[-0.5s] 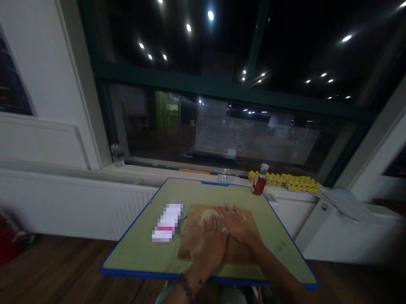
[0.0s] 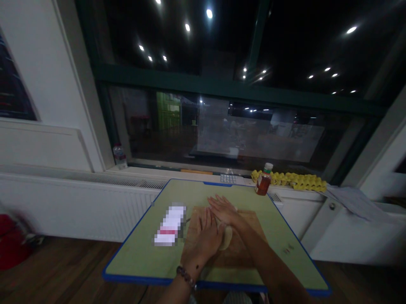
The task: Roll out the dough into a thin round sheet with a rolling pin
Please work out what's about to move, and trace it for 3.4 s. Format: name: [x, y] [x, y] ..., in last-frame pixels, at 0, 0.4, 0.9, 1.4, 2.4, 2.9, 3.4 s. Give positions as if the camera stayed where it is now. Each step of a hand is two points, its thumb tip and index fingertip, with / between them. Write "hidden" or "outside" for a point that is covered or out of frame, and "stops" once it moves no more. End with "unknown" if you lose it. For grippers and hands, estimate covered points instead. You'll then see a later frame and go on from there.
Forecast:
wooden rolling pin: [219, 224] [229, 234] [228, 236] [225, 214] [224, 224] [224, 229] [224, 231]
flat sheet of dough: [219, 231] [217, 231] [218, 229] [219, 229] [222, 237] [222, 237] [225, 238]
left hand: [221, 226]/[217, 213] [239, 235]/[228, 216] [237, 243]/[238, 220] [208, 205]/[205, 195] [205, 218]/[204, 223] [213, 218]/[212, 210] [213, 224]/[214, 214]
right hand: [213, 209]/[209, 204] [224, 217]/[219, 209] [233, 234]/[228, 220] [242, 225]/[243, 219] [236, 230]/[235, 221] [237, 228]/[232, 218] [230, 216]/[226, 211]

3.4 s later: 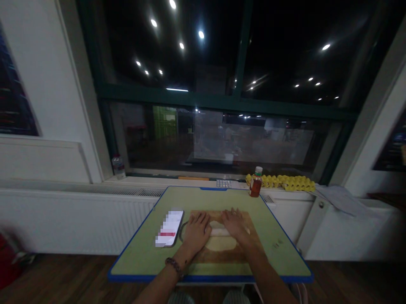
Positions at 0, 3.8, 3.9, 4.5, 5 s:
left hand: [209, 226]/[210, 217] [216, 223]/[216, 219] [216, 223]/[215, 220] [215, 237]/[215, 228] [216, 235]/[216, 231]
right hand: [225, 218]/[222, 213] [221, 221]/[221, 223] [221, 222]/[220, 222] [223, 235]/[220, 229] [221, 231]/[220, 230]

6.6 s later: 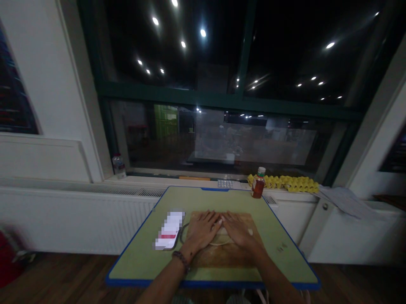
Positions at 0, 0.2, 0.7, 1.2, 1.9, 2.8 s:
wooden rolling pin: [221, 231] [222, 230] [223, 243] [221, 226] [222, 235] [221, 232]
left hand: [221, 222]/[219, 215] [221, 224]/[220, 214] [220, 261]/[220, 233] [221, 215]/[216, 204] [223, 239]/[219, 218] [221, 233]/[218, 220]
right hand: [223, 220]/[220, 215] [224, 223]/[221, 216] [228, 251]/[222, 233] [223, 216]/[220, 212] [227, 229]/[223, 218] [223, 232]/[219, 219]

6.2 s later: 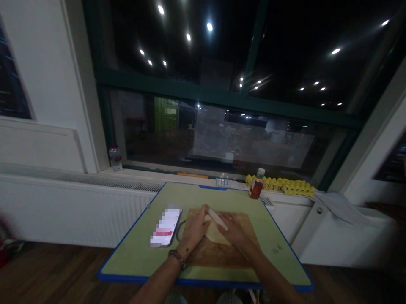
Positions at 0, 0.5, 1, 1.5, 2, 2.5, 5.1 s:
wooden rolling pin: [221, 224] [224, 222] [228, 220] [220, 225] [218, 237] [218, 244] [218, 228]
left hand: [208, 222]/[209, 208] [210, 225]/[211, 213] [203, 229]/[200, 213] [211, 222]/[209, 216] [210, 221]/[207, 212] [206, 230]/[208, 217] [205, 212]/[201, 207]
right hand: [219, 224]/[216, 214] [216, 219]/[217, 212] [223, 222]/[220, 213] [216, 219]/[212, 215] [219, 224]/[216, 215] [220, 232]/[216, 218] [216, 213]/[218, 212]

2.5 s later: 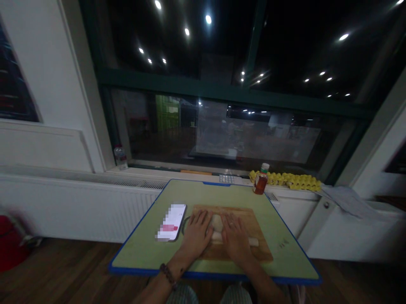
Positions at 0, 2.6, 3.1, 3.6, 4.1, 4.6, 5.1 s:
wooden rolling pin: [223, 238] [223, 222] [225, 232] [221, 228] [224, 234] [223, 235] [223, 226]
left hand: [210, 224]/[212, 211] [209, 208]/[205, 202] [215, 226]/[213, 212] [213, 212]/[208, 201] [217, 225]/[216, 214] [213, 228]/[214, 216] [211, 212]/[208, 203]
right hand: [224, 226]/[220, 212] [220, 208]/[222, 207] [218, 223]/[218, 213] [221, 210]/[223, 204] [221, 223]/[219, 213] [219, 224]/[217, 213] [221, 208]/[225, 202]

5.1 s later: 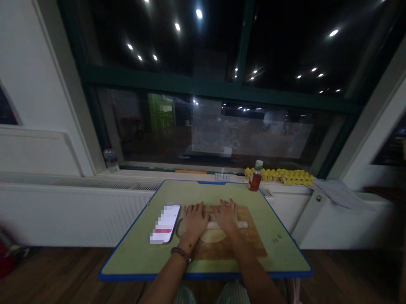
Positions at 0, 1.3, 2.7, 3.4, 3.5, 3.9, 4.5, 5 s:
wooden rolling pin: [218, 225] [219, 232] [219, 233] [218, 238] [217, 238] [218, 229] [238, 207] [239, 207]
left hand: [205, 213]/[203, 204] [206, 217]/[207, 206] [205, 225]/[208, 215] [207, 232]/[209, 220] [207, 235]/[210, 222] [196, 233]/[198, 212] [206, 241]/[212, 232] [206, 239]/[214, 233]
right hand: [215, 208]/[220, 201] [216, 219]/[213, 210] [213, 225]/[210, 218] [212, 233]/[208, 220] [212, 239]/[208, 223] [236, 230]/[231, 221] [239, 211]/[236, 212] [239, 211]/[236, 214]

